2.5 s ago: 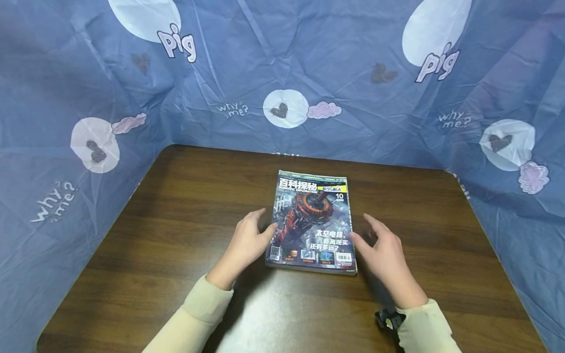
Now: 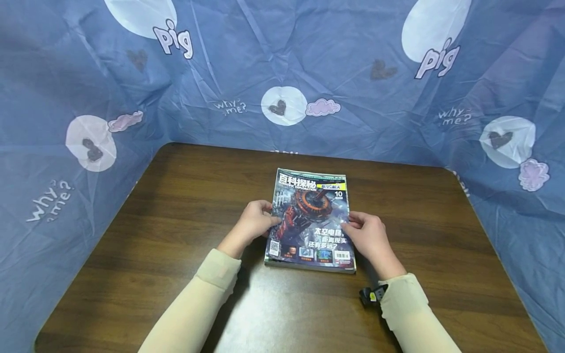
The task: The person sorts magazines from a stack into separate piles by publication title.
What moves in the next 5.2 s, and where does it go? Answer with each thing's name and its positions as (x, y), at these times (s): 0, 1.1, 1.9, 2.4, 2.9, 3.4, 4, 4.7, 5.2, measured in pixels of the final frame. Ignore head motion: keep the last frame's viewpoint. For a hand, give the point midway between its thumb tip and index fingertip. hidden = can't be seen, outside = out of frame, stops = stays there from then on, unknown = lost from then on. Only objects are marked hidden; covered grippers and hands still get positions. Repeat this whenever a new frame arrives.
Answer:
dark science magazine with orange space structure cover: (311, 217) (308, 208) (281, 199) (259, 193) (236, 187) (224, 182) (218, 178) stops
left hand: (276, 214) (273, 208) (245, 201) (225, 195) (206, 189) (194, 184) (190, 179) stops
right hand: (341, 216) (340, 212) (311, 207) (290, 200) (268, 192) (254, 187) (248, 187) stops

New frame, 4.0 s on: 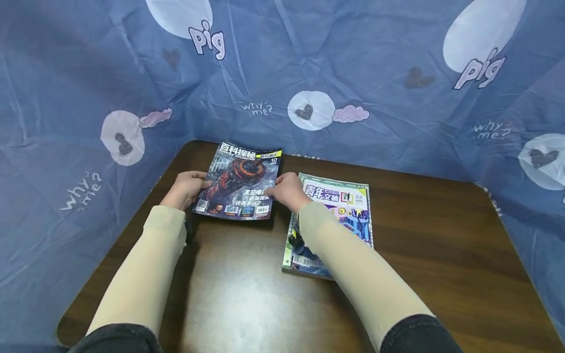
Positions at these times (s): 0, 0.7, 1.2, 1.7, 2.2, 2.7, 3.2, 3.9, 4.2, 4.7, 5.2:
left hand: (211, 179) (211, 178) (210, 178) (208, 179) (206, 181) (214, 176) (247, 172) (280, 189) (284, 197) (288, 207) (291, 215)
right hand: (269, 190) (265, 189) (264, 188) (264, 189) (264, 189) (266, 185) (282, 177) (324, 194) (346, 201) (368, 217) (372, 227)

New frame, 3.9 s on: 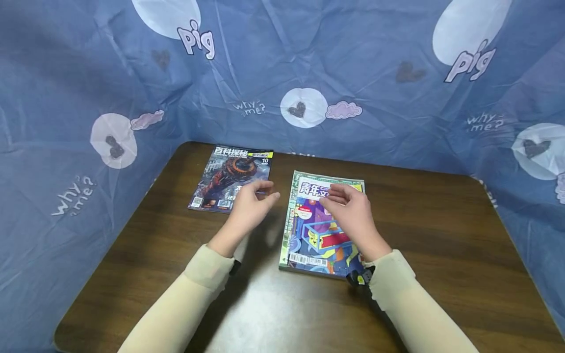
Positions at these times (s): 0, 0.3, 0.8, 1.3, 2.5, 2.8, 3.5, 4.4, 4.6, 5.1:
left hand: (274, 189) (279, 196) (283, 207) (287, 214) (293, 209) (295, 208) (294, 205) (299, 214) stops
right hand: (319, 192) (341, 199) (363, 214) (368, 223) (361, 222) stops

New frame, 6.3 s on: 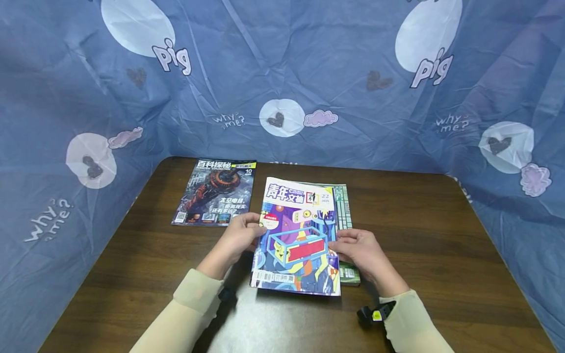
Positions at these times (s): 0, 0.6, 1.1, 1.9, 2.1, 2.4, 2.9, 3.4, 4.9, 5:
purple and white magazine with colorful cartoon cover: (298, 234) (282, 241) (258, 255) (219, 280) (216, 284) stops
left hand: (266, 224) (249, 230) (229, 241) (197, 263) (194, 267) (193, 269) (189, 267) (191, 254) (272, 207) (272, 206)
right hand: (327, 235) (312, 241) (290, 251) (253, 277) (249, 281) (248, 284) (248, 279) (254, 270) (334, 214) (339, 213)

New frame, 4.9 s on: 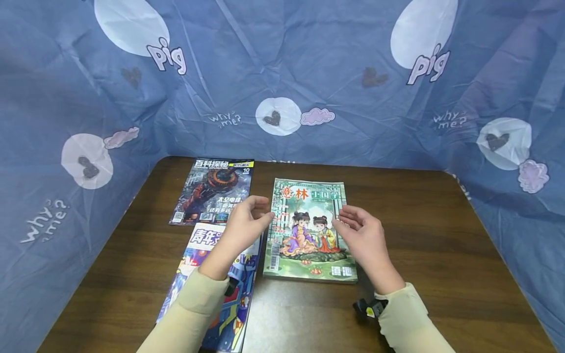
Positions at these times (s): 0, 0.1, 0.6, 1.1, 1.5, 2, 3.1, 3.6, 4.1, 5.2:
left hand: (269, 206) (269, 205) (265, 206) (264, 208) (265, 211) (266, 212) (271, 218) (271, 215) (274, 216) (279, 216)
right hand: (331, 212) (336, 211) (350, 211) (350, 214) (349, 215) (347, 217) (343, 222) stops

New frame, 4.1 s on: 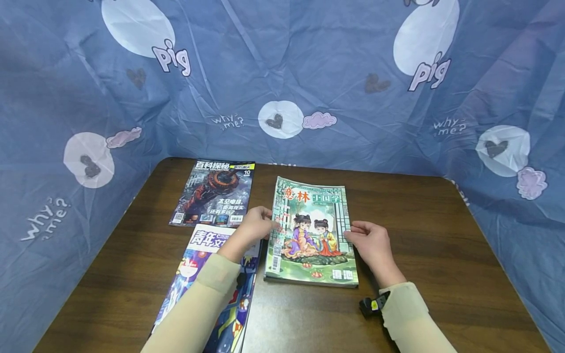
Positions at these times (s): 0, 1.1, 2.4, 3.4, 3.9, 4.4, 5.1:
green magazine with two cartoon girls on the cover: (312, 230) (312, 227) (356, 223) (394, 217) (401, 216) stops
left hand: (275, 218) (280, 218) (316, 212) (350, 206) (361, 212) (361, 214) (359, 216)
right hand: (343, 225) (343, 226) (379, 224) (414, 218) (421, 216) stops

